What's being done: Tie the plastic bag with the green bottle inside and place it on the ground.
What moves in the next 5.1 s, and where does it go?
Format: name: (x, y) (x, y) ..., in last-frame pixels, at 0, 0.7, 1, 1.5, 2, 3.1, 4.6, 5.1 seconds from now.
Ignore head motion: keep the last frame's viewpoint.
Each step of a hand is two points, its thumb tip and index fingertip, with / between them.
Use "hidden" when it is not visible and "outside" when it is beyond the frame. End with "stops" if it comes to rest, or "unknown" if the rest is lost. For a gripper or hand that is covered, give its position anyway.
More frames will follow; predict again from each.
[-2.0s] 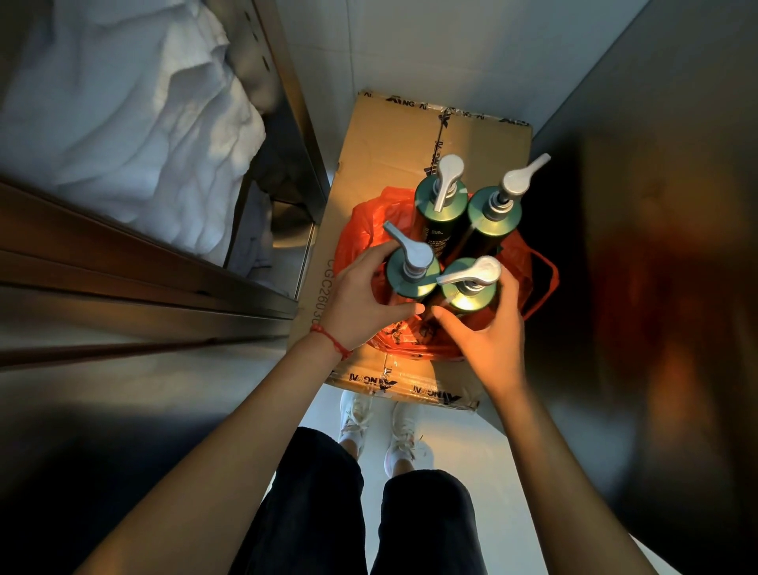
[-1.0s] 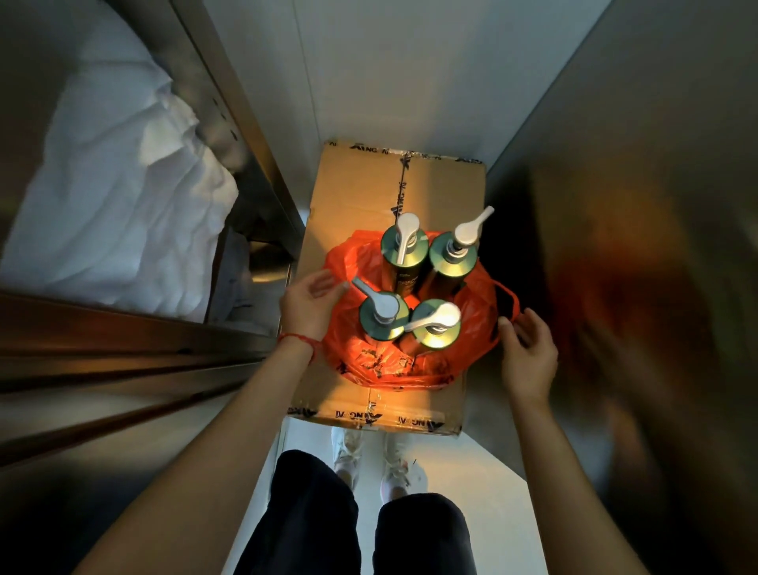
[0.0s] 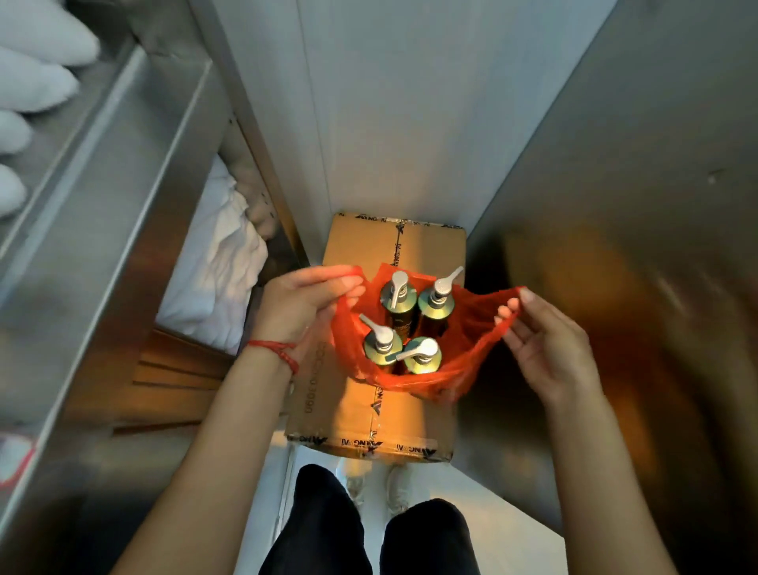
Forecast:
red plastic bag: (409, 338) (413, 332) (418, 329) (425, 327) (420, 321) (414, 322) stops
left hand: (357, 285)/(356, 270) (360, 269)/(360, 259) (354, 256)/(361, 255) (402, 260)/(409, 245) (426, 245)/(431, 233) (414, 247)/(420, 260) (419, 268)/(425, 258) (406, 266)/(407, 265)
right hand: (516, 294)/(513, 291) (494, 285)/(488, 286) (501, 290)/(502, 283) (464, 273)/(470, 269) (431, 247)/(439, 241) (437, 264)/(441, 262) (420, 269)/(417, 278) (426, 273)/(426, 268)

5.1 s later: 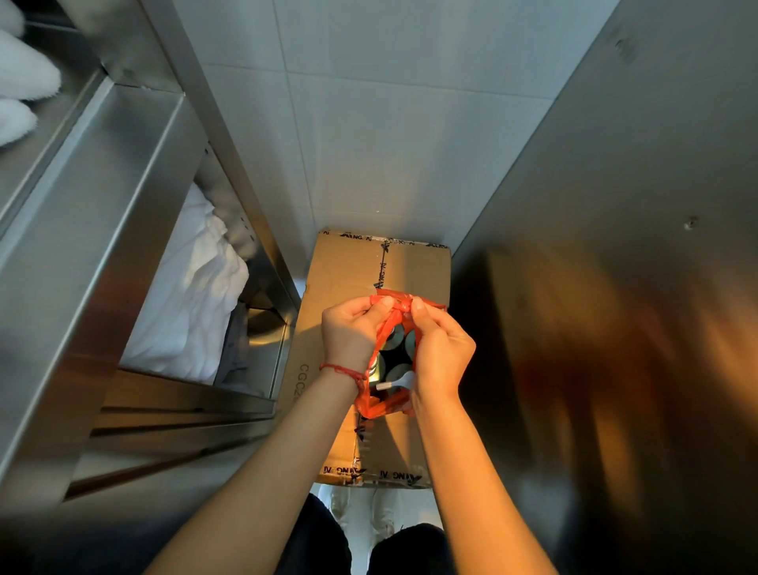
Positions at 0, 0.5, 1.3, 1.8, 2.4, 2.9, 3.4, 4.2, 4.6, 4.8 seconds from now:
red plastic bag: (393, 358) (392, 355) (394, 355) (390, 351) (403, 357) (393, 364) (388, 386) outside outside outside
green pump bottle: (400, 381) (400, 381) (400, 381) (400, 381) (400, 381) (401, 397) (400, 442) outside outside hidden
left hand: (388, 297)/(389, 295) (382, 297)/(389, 300) (323, 319)/(320, 320) (335, 299)/(340, 297) (416, 291)/(420, 279) (415, 290)/(424, 289) (342, 331)/(343, 307) outside outside outside
right hand: (409, 304)/(409, 299) (416, 304)/(417, 305) (461, 324)/(462, 331) (451, 306)/(455, 315) (422, 283)/(422, 283) (395, 321)/(394, 315) (414, 329)/(403, 334) outside outside unknown

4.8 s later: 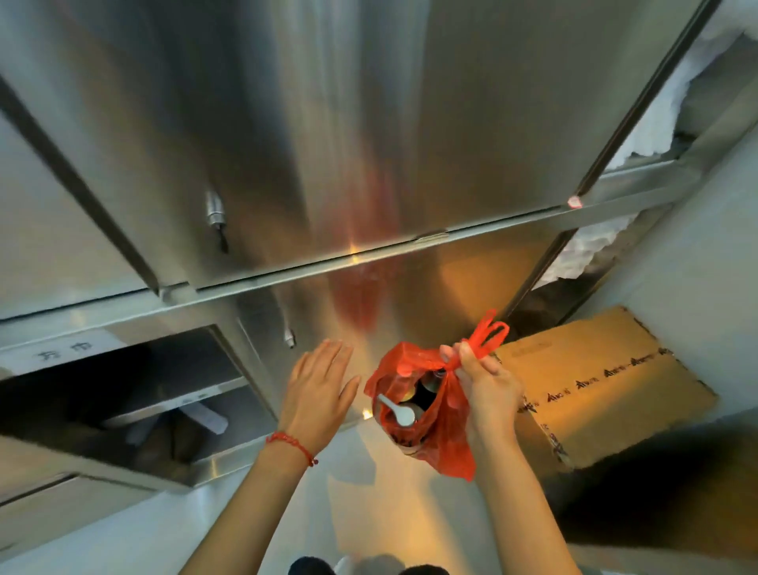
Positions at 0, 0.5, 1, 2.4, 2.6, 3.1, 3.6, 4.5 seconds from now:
red plastic bag: (424, 403) (264, 502) outside outside outside outside outside outside
green pump bottle: (410, 417) (252, 546) outside outside outside outside outside outside
left hand: (355, 377)/(346, 355) (186, 563)/(151, 532) outside unknown
right hand: (456, 345)/(449, 352) (262, 423)/(253, 432) outside unknown

